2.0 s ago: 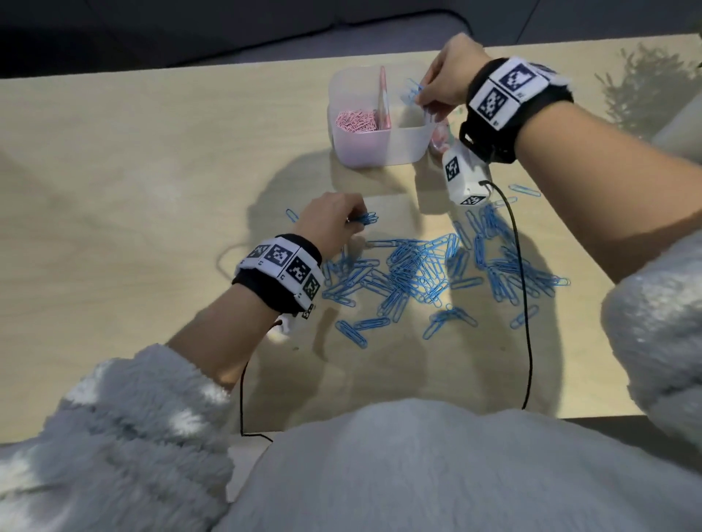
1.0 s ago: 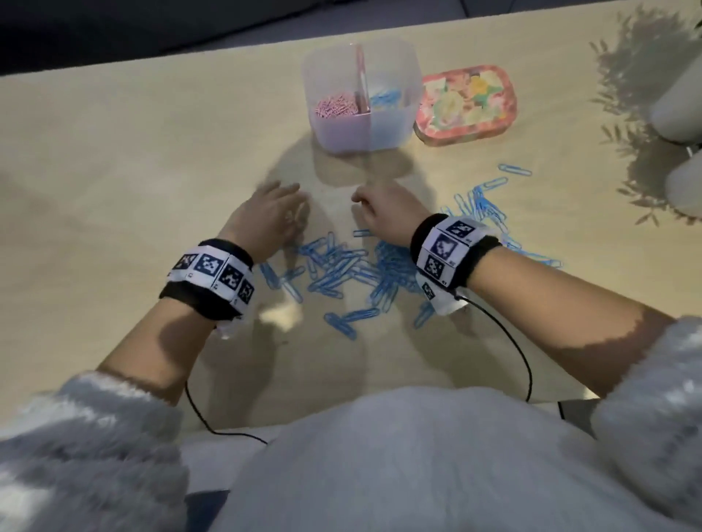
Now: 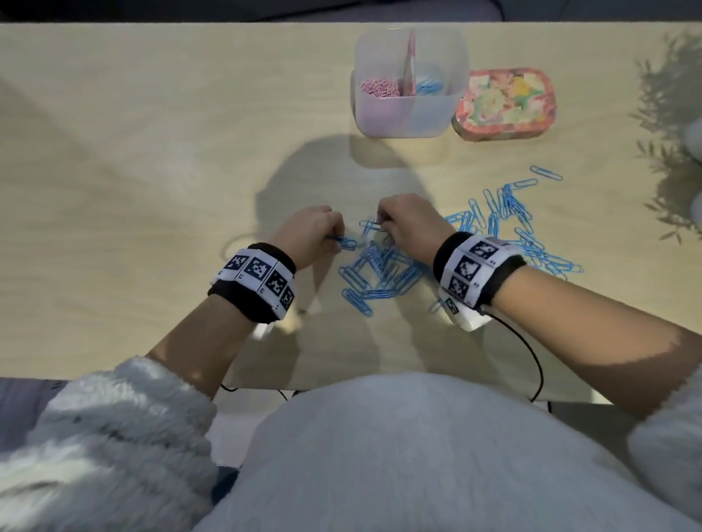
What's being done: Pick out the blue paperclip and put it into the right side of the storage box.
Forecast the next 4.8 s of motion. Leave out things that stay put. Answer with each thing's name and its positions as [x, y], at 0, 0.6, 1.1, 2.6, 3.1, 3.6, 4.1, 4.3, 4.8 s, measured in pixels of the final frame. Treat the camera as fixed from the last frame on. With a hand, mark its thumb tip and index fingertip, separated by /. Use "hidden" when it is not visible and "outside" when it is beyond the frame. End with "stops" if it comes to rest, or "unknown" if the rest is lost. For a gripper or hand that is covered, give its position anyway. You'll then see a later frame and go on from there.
bunch of blue paperclips: [372, 227] [445, 58] hidden hidden hidden hidden hidden hidden hidden
bunch of blue paperclips: [344, 242] [356, 210] [444, 65] hidden hidden hidden hidden hidden hidden
bunch of blue paperclips: hidden hidden hidden [387, 260] [448, 136] [436, 64] hidden hidden hidden
bunch of blue paperclips: hidden hidden hidden [369, 258] [382, 256] [382, 250] [444, 74] hidden hidden
left hand: [338, 244]/[337, 234] [350, 213]/[349, 203] [444, 57]/[438, 47] [368, 263]/[367, 253] [368, 254]/[368, 247] [368, 235]/[372, 235] [431, 78]/[422, 67] [447, 69]/[433, 52] [406, 266]/[417, 206]
right hand: [391, 222]/[383, 222] [455, 52]/[460, 55] [472, 84]/[463, 84] [415, 286]/[409, 280] [434, 127]/[433, 131] [432, 68]/[436, 56] [497, 128]/[480, 126] [507, 199]/[492, 201] [446, 313]/[463, 236]

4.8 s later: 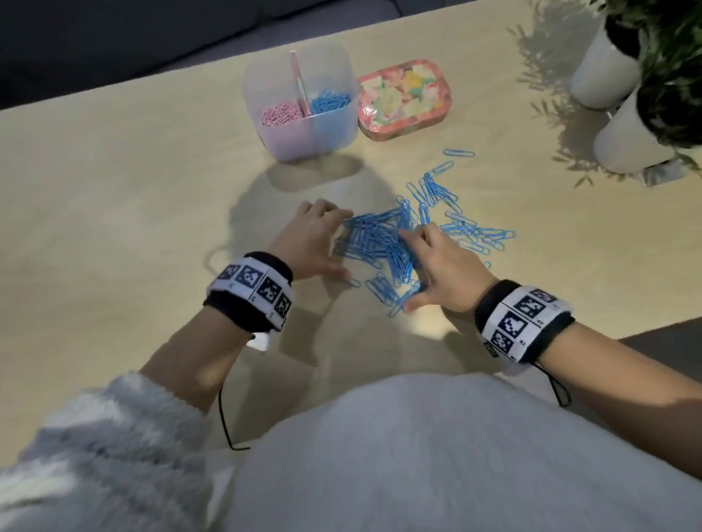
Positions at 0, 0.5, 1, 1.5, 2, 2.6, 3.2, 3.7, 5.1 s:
bunch of blue paperclips: hidden [372, 236] [375, 229] [353, 74] hidden hidden hidden hidden hidden
bunch of blue paperclips: hidden hidden [343, 239] [336, 244] [327, 191] hidden hidden hidden hidden
left hand: [352, 278]/[348, 216] [349, 275]/[349, 230] [333, 237]/[338, 230] [330, 246]/[332, 241] [315, 195]/[317, 190] [328, 80]/[319, 74] [342, 256]/[345, 234] [337, 245]/[337, 239] [331, 76]/[319, 71]
right hand: [402, 312]/[399, 233] [369, 268]/[368, 218] [376, 232]/[375, 225] [331, 72]/[340, 64] [319, 55]/[322, 71] [413, 194]/[405, 197] [363, 267]/[373, 233] [379, 246]/[376, 245] [476, 151]/[459, 152]

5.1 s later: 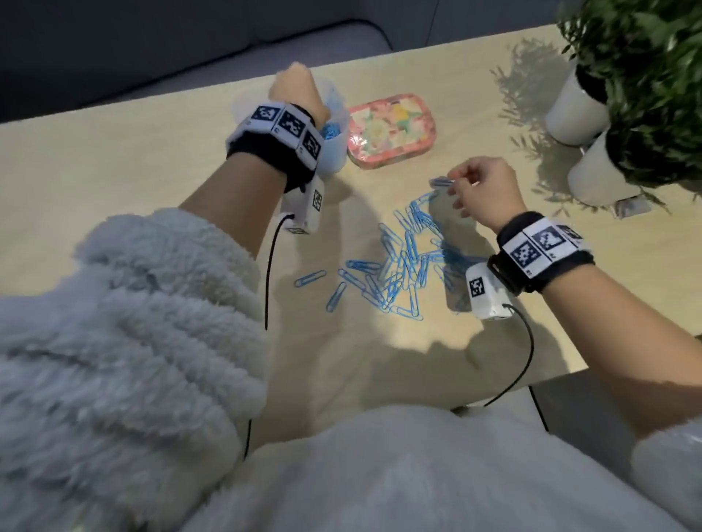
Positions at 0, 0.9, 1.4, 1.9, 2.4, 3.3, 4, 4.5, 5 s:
bunch of blue paperclips: hidden hidden [366, 273] [367, 195] hidden hidden hidden hidden hidden
bunch of blue paperclips: hidden hidden hidden [343, 274] [336, 270] [329, 270] hidden hidden hidden
bunch of blue paperclips: hidden hidden hidden hidden hidden [358, 305] [355, 205] [352, 113] hidden
left hand: [322, 109]/[310, 103] [342, 294]/[340, 267] [348, 283]/[356, 252] [332, 277]/[334, 274] [316, 273]/[328, 263] [312, 267]/[315, 259] [326, 110]/[311, 92] [341, 214]/[342, 194] [336, 223]/[328, 235]
right hand: [460, 183]/[445, 184] [407, 246]/[405, 244] [380, 273]/[368, 267] [375, 198]/[372, 195] [320, 87]/[328, 89] [377, 311]/[365, 309] [382, 267]/[369, 263] [332, 91]/[330, 79] [353, 94]/[330, 94]

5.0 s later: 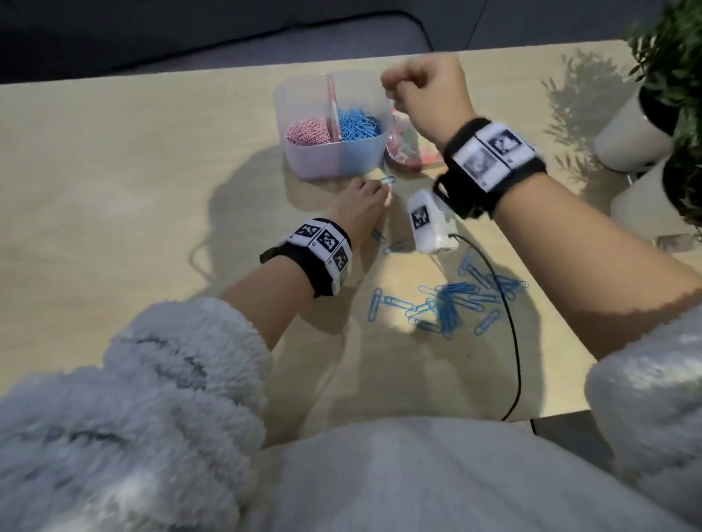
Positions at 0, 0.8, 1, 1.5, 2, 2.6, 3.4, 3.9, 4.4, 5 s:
bunch of blue paperclips: hidden [419, 299] [419, 299] [412, 300] [399, 291] [407, 124] hidden hidden hidden hidden
bunch of blue paperclips: hidden hidden hidden hidden hidden hidden hidden [441, 313] [436, 319] [432, 301]
left hand: [365, 224]/[354, 236] [384, 303]/[391, 277] [376, 345]/[378, 278] [377, 307]/[387, 261] [381, 295]/[376, 270] [367, 282]/[365, 274] [358, 279]/[356, 275] [369, 289]/[369, 284] [361, 272]/[366, 266] [376, 112]/[367, 96]
right hand: [403, 93]/[379, 90] [484, 284]/[469, 273] [487, 271]/[480, 255] [419, 351]/[424, 268] [416, 287]/[406, 277] [402, 120]/[415, 114] [426, 267]/[434, 256] [448, 327]/[439, 312] [448, 325]/[437, 323] [446, 313]/[437, 310]

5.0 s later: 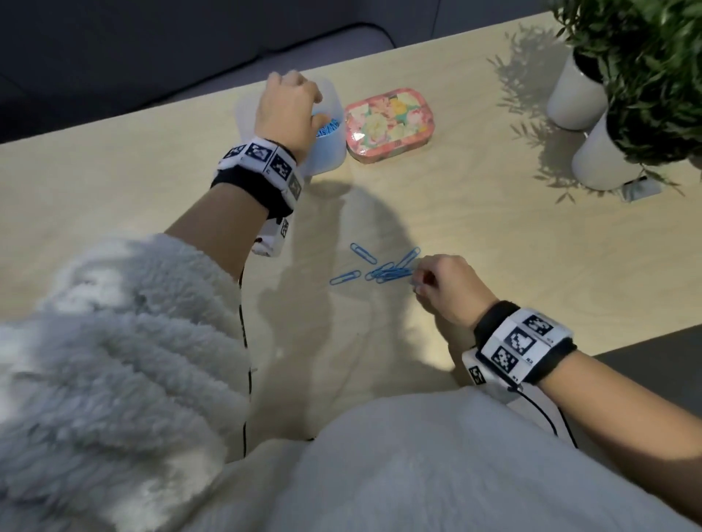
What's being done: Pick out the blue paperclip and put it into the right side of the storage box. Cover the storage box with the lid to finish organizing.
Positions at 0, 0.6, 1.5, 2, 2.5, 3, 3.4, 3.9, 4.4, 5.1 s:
bunch of blue paperclips: [409, 278] [405, 263] [440, 250] [415, 262] [416, 267] [469, 253] [425, 267] [437, 191] [342, 90] hidden
few blue paperclips: hidden hidden [356, 264] [343, 238] [378, 257] [374, 255] [374, 255] [377, 255] [350, 184] [312, 87]
left hand: [325, 111]/[316, 98] [353, 273]/[352, 264] [344, 257]/[343, 249] [340, 254]/[344, 256] [381, 260]/[366, 255] [376, 261]/[363, 252] [376, 257]/[366, 265] [397, 252]/[380, 270] [379, 295]/[375, 293] [315, 96]/[304, 105]
right hand: [422, 286]/[414, 286] [391, 288]/[394, 257] [438, 242]/[426, 246] [390, 276]/[411, 267] [419, 274]/[423, 267] [462, 257]/[454, 249] [412, 274]/[420, 272] [423, 199]/[422, 206] [332, 55]/[328, 71] [397, 119]/[391, 125]

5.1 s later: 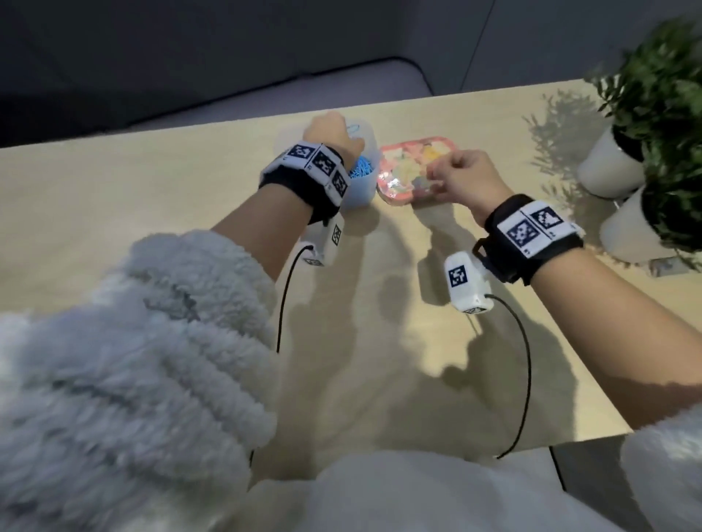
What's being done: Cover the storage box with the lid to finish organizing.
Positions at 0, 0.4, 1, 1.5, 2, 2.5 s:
translucent divided storage box: [335, 165] [335, 165] [327, 184] [332, 259] [337, 272] [336, 271]
pink floral lid: [417, 169] [417, 169] [424, 183] [444, 199] [339, 241] [334, 244]
left hand: [355, 139]/[342, 145] [328, 154]/[356, 134] [286, 181]/[289, 175] [292, 263]/[277, 235] [296, 225]/[281, 207] [287, 221]/[291, 212]
right hand: [432, 170]/[427, 176] [450, 165]/[477, 162] [439, 190]/[468, 179] [463, 218]/[494, 172] [371, 238]/[384, 203] [360, 215]/[351, 196]

